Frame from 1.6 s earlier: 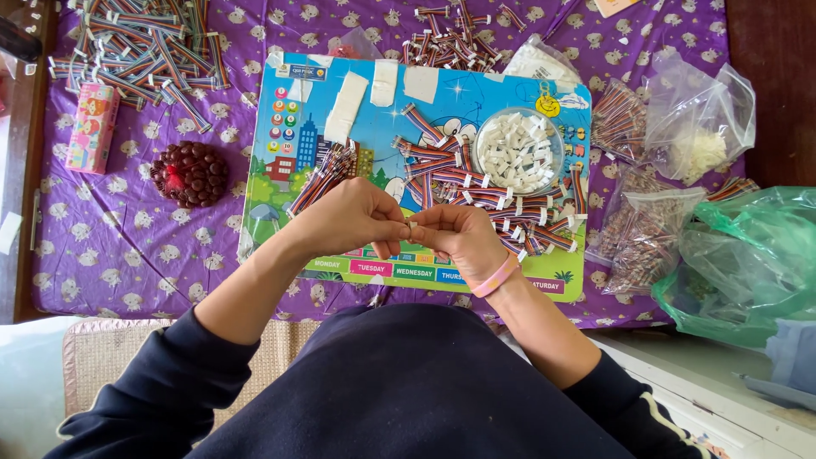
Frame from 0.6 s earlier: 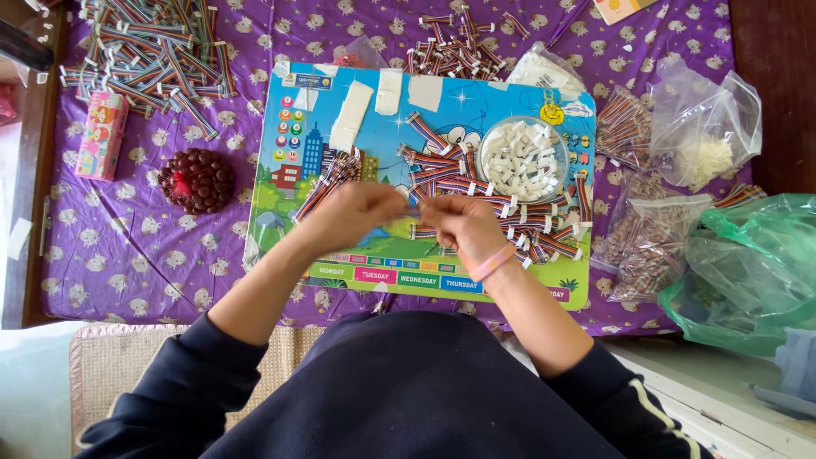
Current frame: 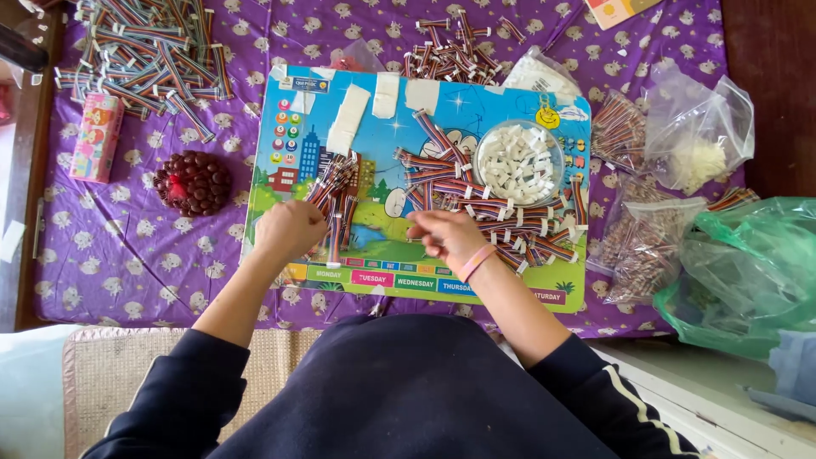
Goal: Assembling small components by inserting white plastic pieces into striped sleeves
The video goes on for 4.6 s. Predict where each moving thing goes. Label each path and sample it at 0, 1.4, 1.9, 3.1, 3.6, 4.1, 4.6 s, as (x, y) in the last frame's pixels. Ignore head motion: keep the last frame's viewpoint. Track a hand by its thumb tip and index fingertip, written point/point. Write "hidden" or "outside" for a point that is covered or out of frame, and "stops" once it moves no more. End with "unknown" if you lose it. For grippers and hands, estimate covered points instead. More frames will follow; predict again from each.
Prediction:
striped ribbon cable: (335, 237) (381, 233) (381, 258) (368, 259) (370, 257) (377, 252) (381, 246)
small white plastic connector: hidden (413, 210) (417, 237) (414, 247) (412, 243) (408, 247) (411, 236)
left hand: (322, 227)/(320, 231) (407, 217)/(414, 219) (407, 242)/(416, 247) (402, 254)/(406, 261) (400, 260)/(404, 263) (395, 251)/(401, 262) (398, 228)/(402, 252)
right hand: (420, 216)/(412, 216) (429, 207)/(417, 194) (424, 226)/(411, 224) (427, 251)/(417, 237) (421, 250)/(413, 241) (406, 255)/(406, 246) (414, 242)/(413, 232)

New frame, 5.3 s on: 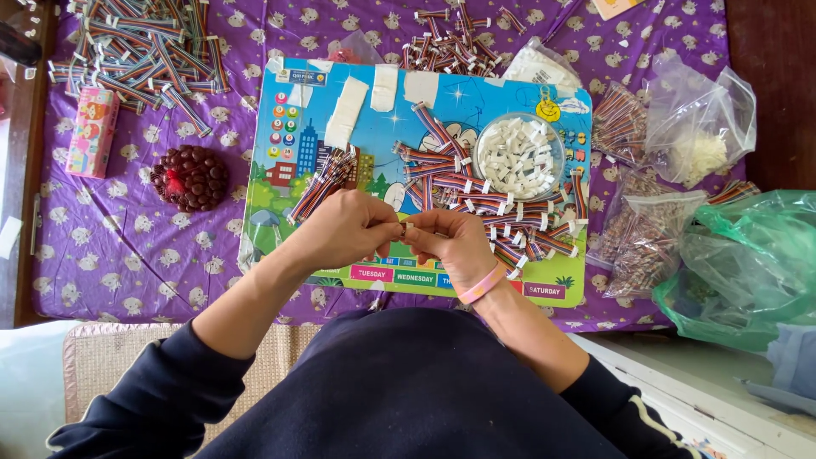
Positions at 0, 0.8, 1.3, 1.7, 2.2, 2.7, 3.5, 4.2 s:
striped ribbon cable: (389, 229) (437, 167) stops
striped ribbon cable: hidden (335, 228) (377, 201) (382, 241) (378, 237) (378, 252) (358, 256) (369, 254)
small white plastic connector: hidden hidden hidden hidden (406, 204) (412, 233) stops
left hand: (397, 228)/(394, 252) (342, 256)/(323, 259) (394, 221)/(401, 221) (394, 206)/(407, 213) (402, 212)/(408, 219) (408, 242)/(414, 250) (397, 249)/(401, 254) (396, 251)/(401, 258)
right hand: (405, 233)/(405, 224) (443, 181)/(440, 183) (389, 239)/(388, 239) (417, 220)/(409, 225) (429, 213)/(410, 191) (409, 236)/(398, 224) (422, 239)/(411, 229) (412, 247)/(407, 238)

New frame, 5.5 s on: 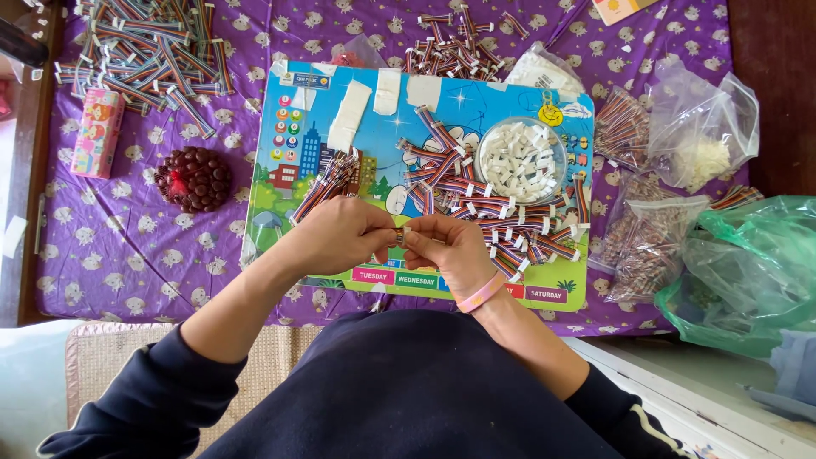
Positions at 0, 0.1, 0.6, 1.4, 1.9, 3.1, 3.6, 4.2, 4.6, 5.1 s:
striped ribbon cable: (386, 238) (387, 239) (393, 218) (423, 177) (403, 183) stops
striped ribbon cable: hidden hidden hidden hidden (341, 223) (414, 183) (397, 188) (396, 214) (401, 243) (378, 233)
left hand: (394, 232)/(392, 257) (392, 233)/(387, 258) (405, 223)/(393, 222) (393, 190)/(388, 168) (330, 240)/(326, 236) (417, 192)/(413, 190) (412, 208)/(413, 205) (395, 183)/(406, 184) (422, 218)/(428, 220) (402, 212)/(410, 210)
right hand: (406, 237)/(405, 230) (405, 237)/(404, 230) (419, 220)/(418, 217) (450, 154)/(452, 166) (500, 172)/(516, 165) (453, 171)/(442, 177) (406, 215)/(403, 217) (402, 233)/(401, 243) (397, 198)/(402, 206) (426, 215)/(416, 200)

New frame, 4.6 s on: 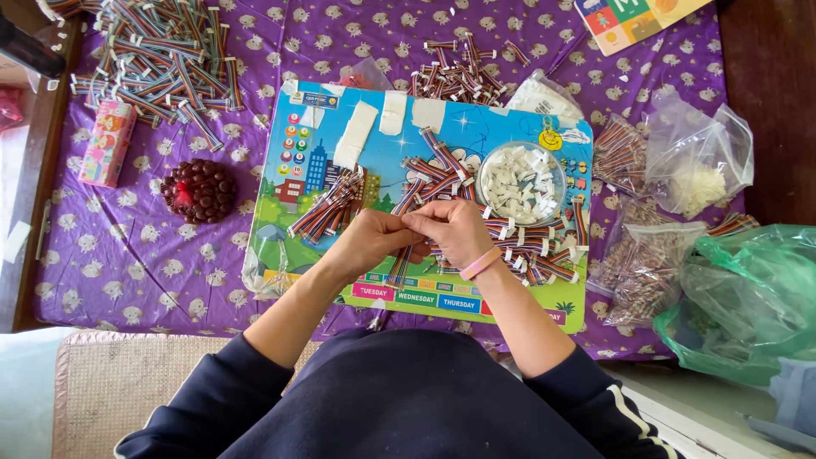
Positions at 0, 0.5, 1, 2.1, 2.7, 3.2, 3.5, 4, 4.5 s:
striped ribbon cable: (403, 258) (380, 247) (379, 272) (343, 267) (357, 259) (358, 257) (359, 256) (365, 257) (367, 256)
small white plastic connector: hidden (409, 222) (413, 249) (374, 252) (405, 241) stops
left hand: (424, 234)/(429, 236) (405, 227)/(412, 226) (407, 257)/(414, 259) (367, 255)/(372, 258) (392, 251)/(396, 255) stops
right hand: (400, 214)/(405, 221) (427, 232)/(418, 217) (417, 242)/(405, 233) (364, 259)/(366, 257) (414, 245)/(407, 237) (414, 243)/(407, 236) (416, 245)/(407, 235) (413, 244)/(406, 237) (410, 249)/(407, 239)

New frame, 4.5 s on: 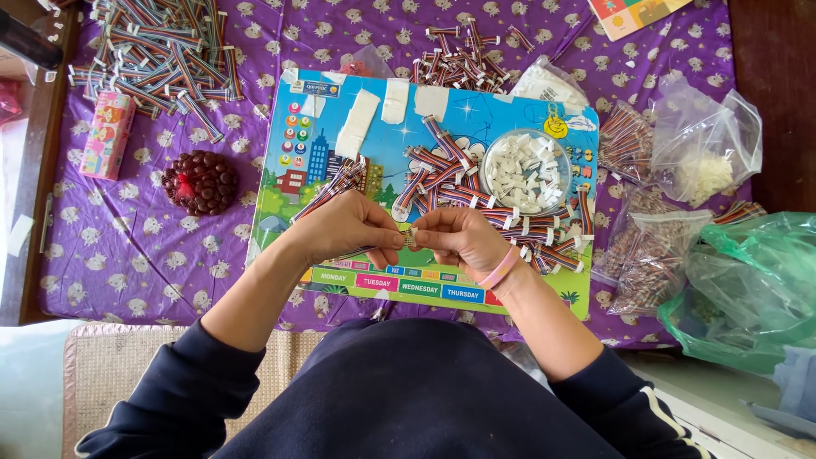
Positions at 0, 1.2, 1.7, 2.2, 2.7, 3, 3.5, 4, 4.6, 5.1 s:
striped ribbon cable: (372, 246) (389, 232) (393, 235) (399, 225) (411, 212) (467, 175) hidden hidden hidden hidden
striped ribbon cable: hidden hidden hidden hidden hidden (357, 219) (392, 199) (405, 244) (401, 250) (388, 235)
left hand: (401, 243)/(405, 247) (407, 220)/(416, 235) (401, 231)/(410, 249) (410, 227)/(414, 239) (413, 213)/(407, 210) (359, 242)/(342, 234) (417, 223)/(420, 223) (426, 210)/(433, 217) (431, 226)/(429, 236) (411, 206)/(419, 206)
right hand: (415, 238)/(412, 229) (423, 226)/(421, 217) (415, 232)/(416, 224) (417, 228)/(418, 220) (424, 208)/(421, 207) (465, 184)/(464, 183) (402, 231)/(398, 234) (433, 199)/(438, 226) (413, 200)/(416, 203) (443, 212)/(428, 192)

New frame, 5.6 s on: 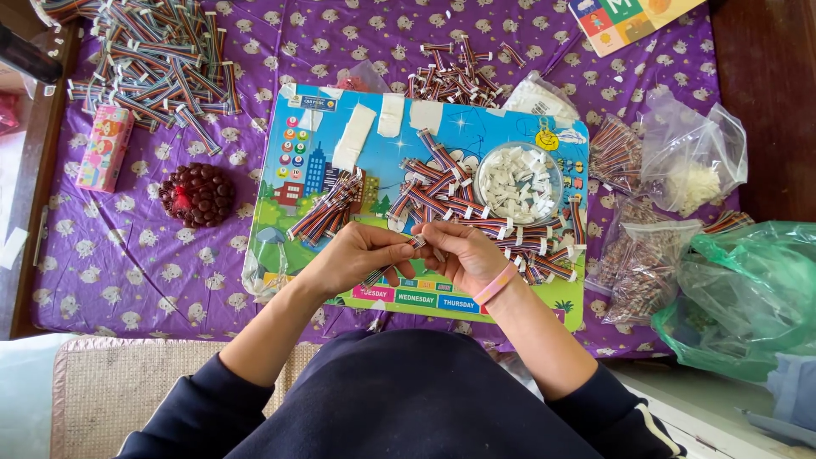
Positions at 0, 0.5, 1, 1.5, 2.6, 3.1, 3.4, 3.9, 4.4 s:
striped ribbon cable: (380, 269) (373, 261) (369, 268) (365, 273) (363, 269) (365, 270) (380, 262) (388, 252) (394, 254)
small white plastic connector: (418, 240) (414, 247) (418, 252) (415, 252) (413, 254) (413, 258) (415, 255) (416, 245) (418, 245)
left hand: (413, 251)/(421, 253) (402, 245)/(410, 246) (405, 265)/(409, 270) (404, 269)/(408, 275) (402, 265)/(408, 271) (402, 270)/(407, 274) (402, 262)/(408, 274) (410, 255)/(416, 269) (410, 241)/(414, 263)
right hand: (428, 233)/(418, 226) (417, 260)/(414, 249) (425, 258)/(418, 249) (423, 260)/(416, 253) (414, 264)/(412, 253) (415, 267)/(413, 258) (417, 263)/(416, 254) (417, 254)/(418, 245) (421, 250)/(420, 242)

